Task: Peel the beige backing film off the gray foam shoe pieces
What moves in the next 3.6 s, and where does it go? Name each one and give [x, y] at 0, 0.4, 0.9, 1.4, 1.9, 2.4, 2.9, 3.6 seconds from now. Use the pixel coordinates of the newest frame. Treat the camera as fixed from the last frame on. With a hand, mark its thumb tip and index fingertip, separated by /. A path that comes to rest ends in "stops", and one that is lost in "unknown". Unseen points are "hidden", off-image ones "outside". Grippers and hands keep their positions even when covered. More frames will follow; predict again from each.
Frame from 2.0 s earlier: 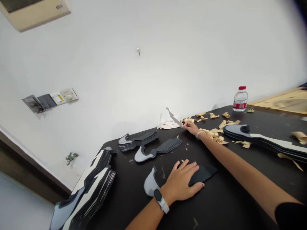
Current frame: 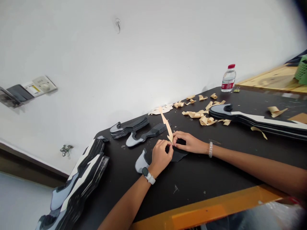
white strip with beige backing: [166, 124] [171, 124] [177, 128] [174, 123] [179, 127] [176, 130] [179, 126] [184, 144]
left hand: [170, 146]/[173, 148] [169, 147]/[171, 147] [165, 148]/[169, 141] [172, 147]/[173, 142] [170, 146]/[168, 139] [168, 146]/[166, 142] [168, 145]/[165, 143] [177, 150]/[176, 144]
right hand: [175, 146]/[175, 145] [175, 145]/[176, 146] [180, 139]/[181, 140] [178, 139]/[179, 139] [180, 136]/[181, 137] [184, 132]/[184, 132] [190, 127]/[191, 128] [181, 129]/[184, 129]

